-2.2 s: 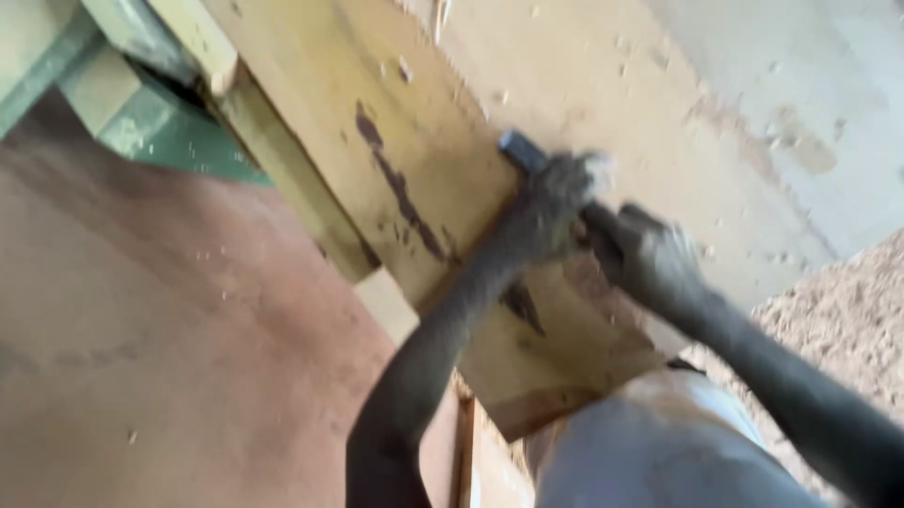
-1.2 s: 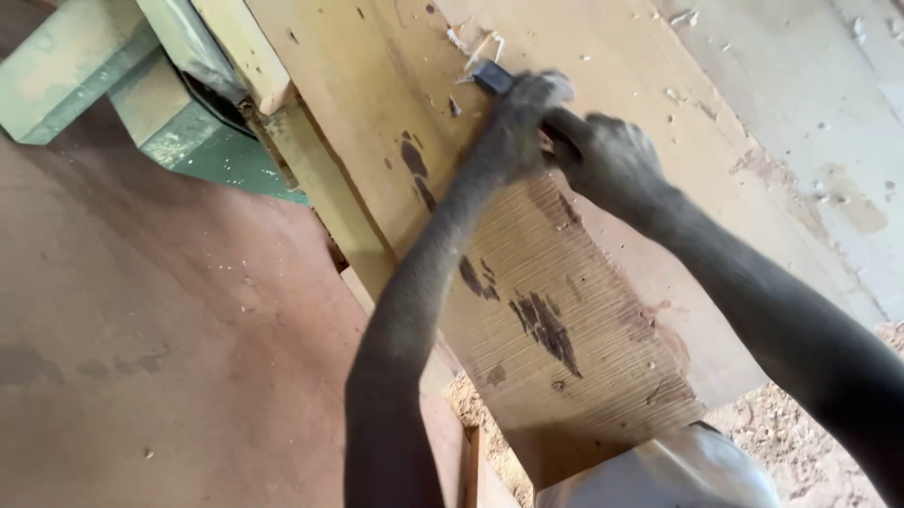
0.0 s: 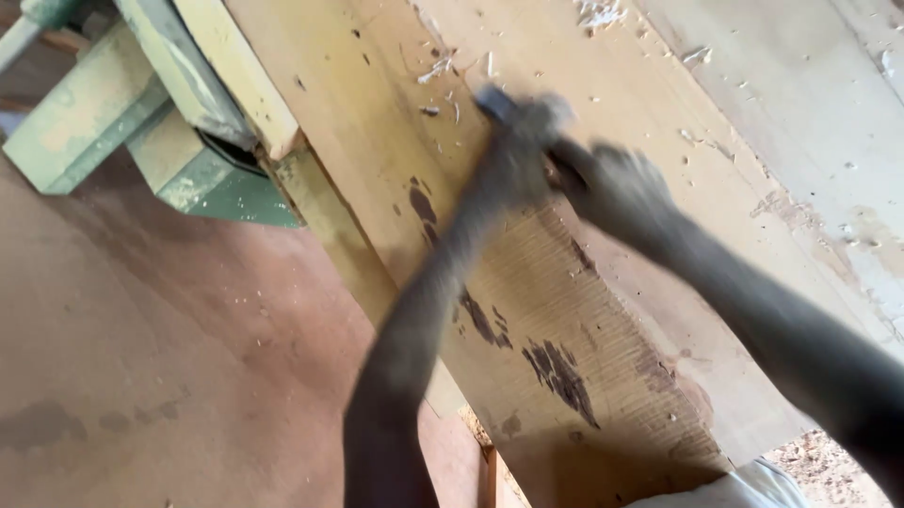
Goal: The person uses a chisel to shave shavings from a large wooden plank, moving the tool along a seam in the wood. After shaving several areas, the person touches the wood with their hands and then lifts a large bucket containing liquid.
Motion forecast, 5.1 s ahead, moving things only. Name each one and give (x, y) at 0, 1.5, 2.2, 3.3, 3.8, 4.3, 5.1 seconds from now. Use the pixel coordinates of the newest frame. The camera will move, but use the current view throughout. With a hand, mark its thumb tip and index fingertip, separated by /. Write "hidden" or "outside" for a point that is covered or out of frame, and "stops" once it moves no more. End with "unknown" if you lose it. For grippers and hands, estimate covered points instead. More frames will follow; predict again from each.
chisel with red and black handle: (544, 138) (692, 165) (800, 271) (878, 310) (882, 286) outside (828, 421)
left hand: (586, 191)/(574, 125) (430, 113)/(371, 79) (390, 40)/(332, 4) (773, 404)/(789, 357) (701, 260)/(681, 213) (575, 282)/(533, 252) (464, 165)/(435, 139)
right hand: (555, 175)/(550, 155) (720, 200)/(710, 172) (797, 309)/(793, 276) (872, 344)/(873, 300) (878, 330)/(880, 294) outside (844, 476)/(839, 437)

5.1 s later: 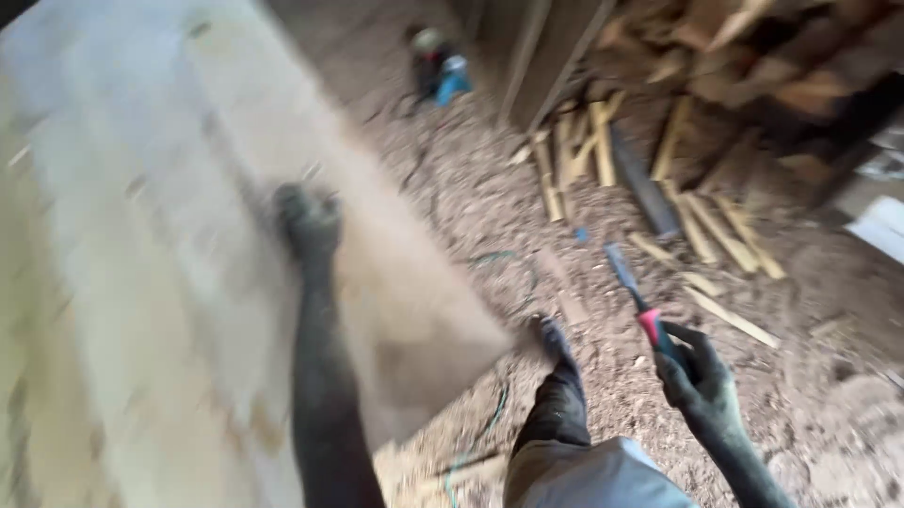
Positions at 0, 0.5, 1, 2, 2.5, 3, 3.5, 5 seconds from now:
chisel with red and black handle: (648, 319) (705, 298) hidden hidden hidden hidden hidden hidden
left hand: (346, 210)/(315, 202) (419, 477)/(392, 465) (341, 369)/(312, 361) (328, 323)/(272, 343) (209, 302)/(194, 299) (41, 248)/(16, 256) outside (181, 225)/(192, 238)
right hand: (658, 358)/(665, 328) (717, 342)/(718, 327) (671, 174)/(670, 163) (426, 71)/(422, 76) (113, 48)/(117, 59) outside outside (54, 173)/(35, 180)

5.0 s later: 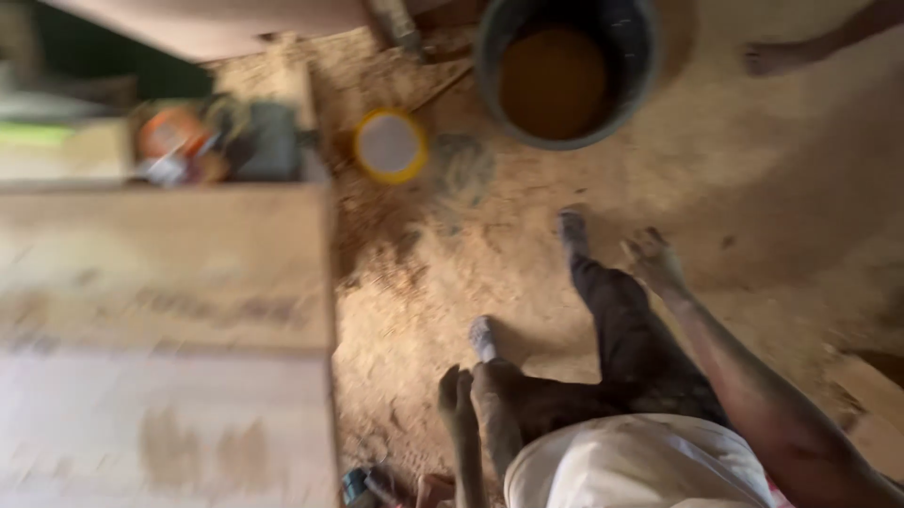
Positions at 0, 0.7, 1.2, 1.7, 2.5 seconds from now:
large dark plastic bucket: (568, 59) (568, 59) (477, 131) (465, 131) (429, 122)
left hand: (465, 378)/(459, 367) (503, 240)/(476, 242) (518, 278)/(513, 277) (548, 326)/(542, 318) (549, 247)/(522, 246)
right hand: (618, 255)/(620, 236) (550, 276)/(563, 250) (567, 252)/(573, 242) (588, 216)/(601, 196) (454, 194)/(462, 202)

